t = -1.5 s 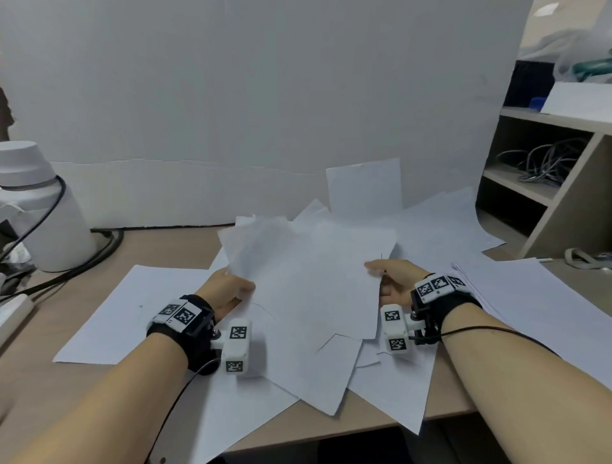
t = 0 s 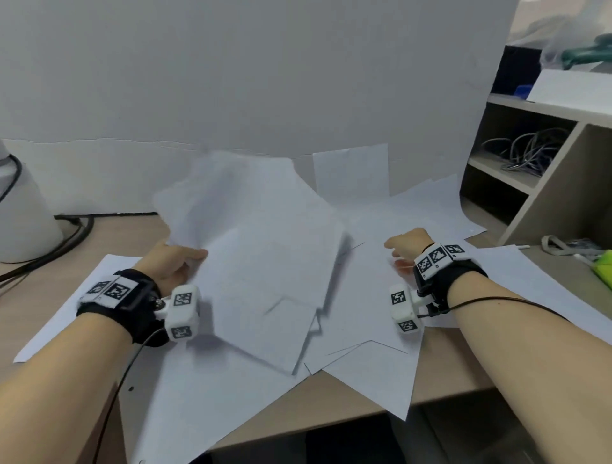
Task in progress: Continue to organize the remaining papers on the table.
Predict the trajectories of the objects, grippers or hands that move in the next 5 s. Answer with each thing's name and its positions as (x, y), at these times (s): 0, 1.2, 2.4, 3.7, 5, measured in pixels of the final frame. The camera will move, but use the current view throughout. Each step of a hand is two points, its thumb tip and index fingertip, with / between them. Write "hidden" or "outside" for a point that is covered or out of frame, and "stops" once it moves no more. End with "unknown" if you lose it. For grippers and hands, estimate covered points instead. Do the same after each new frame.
stack of white paper sheets: (263, 249) (250, 232) (280, 259) (279, 253) (272, 245)
left hand: (205, 257)/(204, 245) (219, 253)/(220, 240) (236, 272)/(243, 255) (245, 263)/(252, 257) (230, 257)/(231, 243)
right hand: (384, 247)/(390, 252) (377, 282)/(387, 286) (397, 105)/(387, 126) (339, 269)/(349, 270) (373, 231)/(366, 237)

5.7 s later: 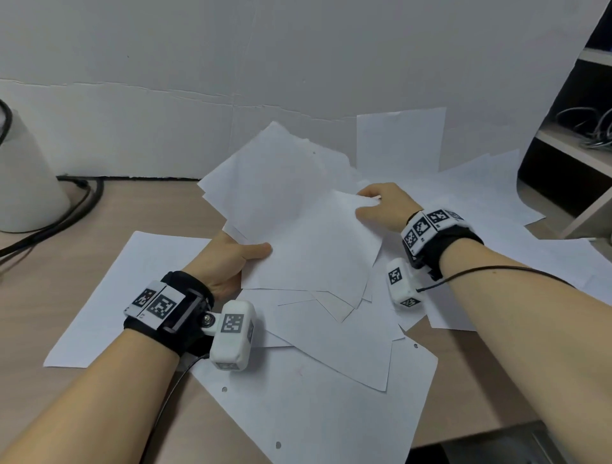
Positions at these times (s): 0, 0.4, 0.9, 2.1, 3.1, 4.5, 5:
stack of white paper sheets: (301, 239) (296, 240) (308, 237) (331, 234) (293, 219) (304, 240) (289, 266)
left hand: (272, 249)/(275, 225) (274, 251)/(275, 225) (276, 247)/(282, 235) (274, 236)/(280, 237) (241, 232)/(244, 216) (261, 209)/(253, 191) (243, 227)/(242, 225)
right hand: (358, 211)/(354, 200) (322, 202)/(337, 181) (344, 191)/(351, 189) (390, 220)/(385, 216) (377, 195)/(377, 212) (341, 205)/(346, 194) (356, 223)/(356, 237)

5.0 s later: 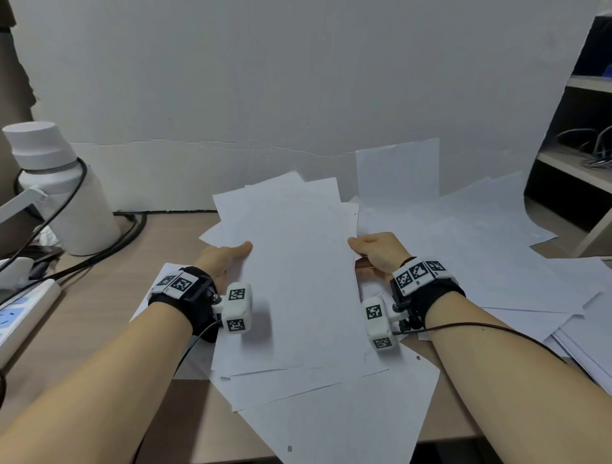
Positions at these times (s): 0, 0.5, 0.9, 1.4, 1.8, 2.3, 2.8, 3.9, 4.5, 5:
stack of white paper sheets: (292, 282) (298, 300) (294, 316) (279, 298) (276, 309) (301, 302) (311, 318) (300, 263) (298, 200) (303, 163)
left hand: (252, 248)/(252, 247) (256, 267)/(249, 259) (251, 252)/(243, 255) (250, 245)/(249, 227) (241, 252)/(242, 248) (248, 277)/(239, 274) (228, 250)/(234, 265) (270, 235)/(269, 227) (260, 190)/(256, 184) (274, 152)/(255, 123)
right hand: (349, 243)/(352, 256) (364, 265)/(365, 264) (345, 261)/(349, 259) (348, 208)/(370, 219) (344, 214)/(346, 217) (372, 174)/(370, 189) (325, 265)/(307, 263) (336, 228)/(339, 223) (352, 180)/(350, 180) (346, 150)/(375, 125)

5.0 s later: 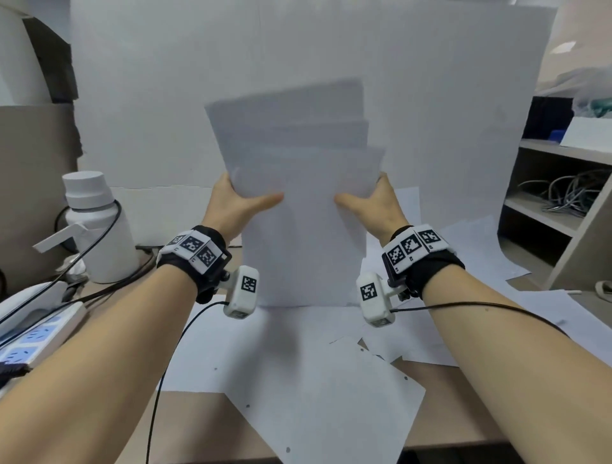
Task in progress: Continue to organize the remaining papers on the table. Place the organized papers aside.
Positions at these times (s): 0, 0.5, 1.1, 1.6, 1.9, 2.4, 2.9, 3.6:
stack of white paper sheets: (301, 206) (302, 245) (283, 150) (306, 221) (306, 233) (308, 234) (307, 235) (322, 189)
left hand: (278, 197)/(264, 175) (279, 240)/(273, 223) (256, 169)/(242, 157) (245, 227)/(231, 218) (263, 239)/(256, 226) (272, 234)/(262, 224) (263, 250)/(260, 241) (255, 210)/(231, 197)
right hand: (334, 196)/(358, 178) (336, 226)/(350, 207) (337, 214)/(338, 206) (356, 221)/(356, 216) (353, 231)/(352, 221) (352, 231)/(352, 219) (352, 241)/(350, 231) (365, 221)/(369, 215)

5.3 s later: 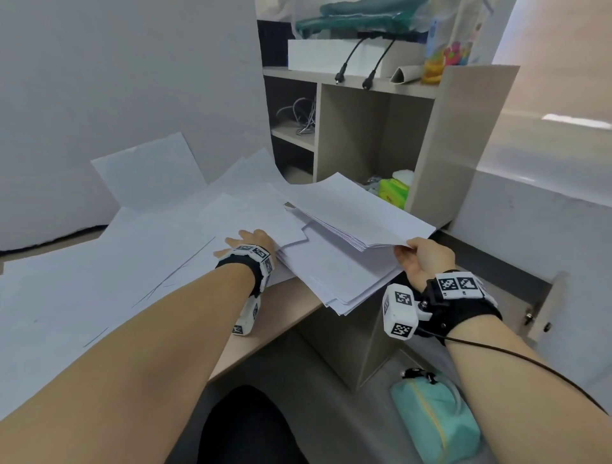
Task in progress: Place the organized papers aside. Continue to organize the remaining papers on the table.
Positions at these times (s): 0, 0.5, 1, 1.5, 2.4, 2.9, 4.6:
stack of white paper sheets: (356, 212) (355, 220) (333, 230) (293, 242) (292, 258) stops
loose bunch of white paper sheets: (225, 225) (182, 220) (189, 194) (143, 124) (62, 282) (74, 314) (18, 343)
left hand: (257, 255)/(250, 239) (203, 260)/(206, 259) (152, 224)/(162, 222) (73, 131)/(95, 121) outside outside outside
right hand: (404, 245)/(405, 240) (402, 251)/(403, 242) (383, 248)/(387, 245) (324, 202)/(328, 205) (150, 260)/(188, 238) (184, 233)/(200, 264) (171, 302)/(176, 289)

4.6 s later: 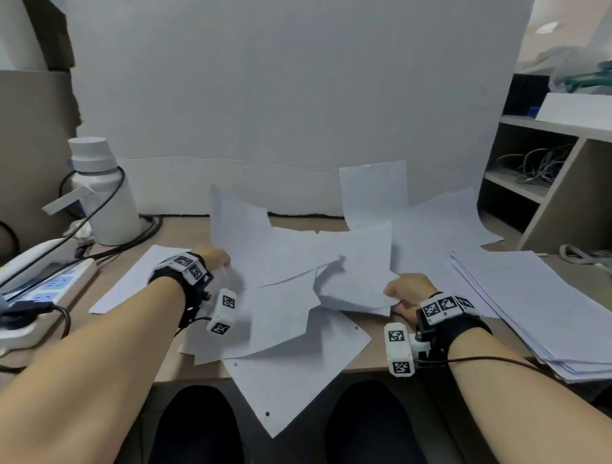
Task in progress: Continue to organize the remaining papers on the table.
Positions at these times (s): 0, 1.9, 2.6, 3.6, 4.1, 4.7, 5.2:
loose bunch of white paper sheets: (292, 273) (288, 297) (292, 299) (298, 262) (285, 293) (288, 296) (285, 223)
left hand: (229, 263)/(221, 266) (236, 270)/(223, 272) (253, 274)/(245, 281) (247, 263)/(249, 260) (248, 273)/(246, 279) (250, 273)/(246, 274) (244, 217)/(236, 215)
right hand: (386, 290)/(387, 282) (363, 278)/(365, 273) (345, 292)/(350, 286) (382, 261)/(384, 263) (374, 269)/(378, 269) (353, 279)/(354, 275) (342, 228)/(370, 228)

